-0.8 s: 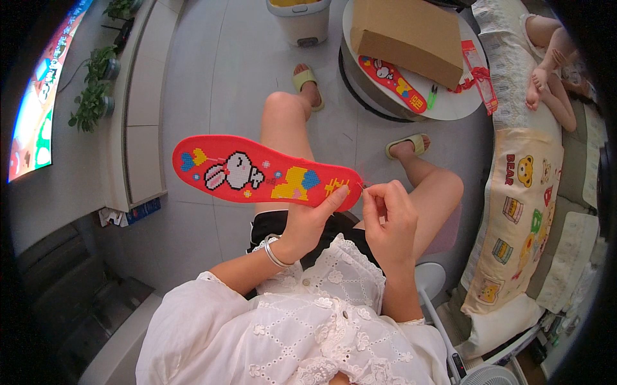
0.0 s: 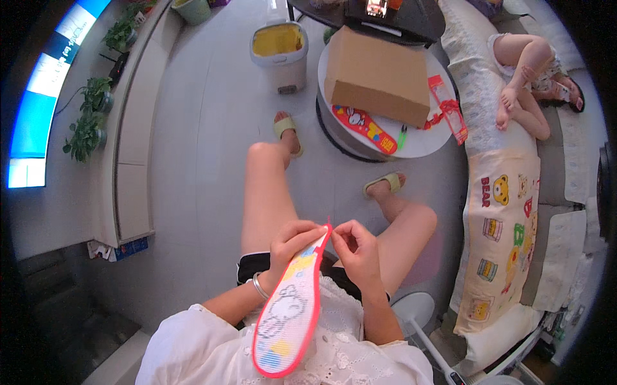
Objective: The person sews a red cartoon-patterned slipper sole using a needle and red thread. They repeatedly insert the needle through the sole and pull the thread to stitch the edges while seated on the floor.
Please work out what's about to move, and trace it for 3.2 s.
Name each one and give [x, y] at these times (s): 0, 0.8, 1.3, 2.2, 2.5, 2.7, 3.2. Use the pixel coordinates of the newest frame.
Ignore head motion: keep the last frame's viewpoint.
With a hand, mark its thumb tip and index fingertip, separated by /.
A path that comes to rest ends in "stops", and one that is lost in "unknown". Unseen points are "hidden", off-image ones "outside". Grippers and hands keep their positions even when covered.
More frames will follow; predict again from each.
red cartoon-patterned insole: [292, 303] [277, 301] [273, 216] [278, 207] [254, 266] [272, 299] [271, 300]
needle with red thread: [330, 227] [342, 249] [370, 240] [408, 227] [389, 242] [365, 263] [349, 266]
left hand: [323, 253]/[324, 231] [330, 271]/[338, 254] [330, 263]/[333, 252] [326, 247]/[323, 232] [324, 271]/[334, 257] [313, 300]/[334, 278] [314, 301]/[333, 281]
right hand: [334, 234]/[337, 234] [346, 243]/[342, 242] [379, 224]/[377, 227] [419, 224]/[416, 224] [394, 245]/[395, 243] [370, 264]/[370, 260] [358, 270]/[359, 265]

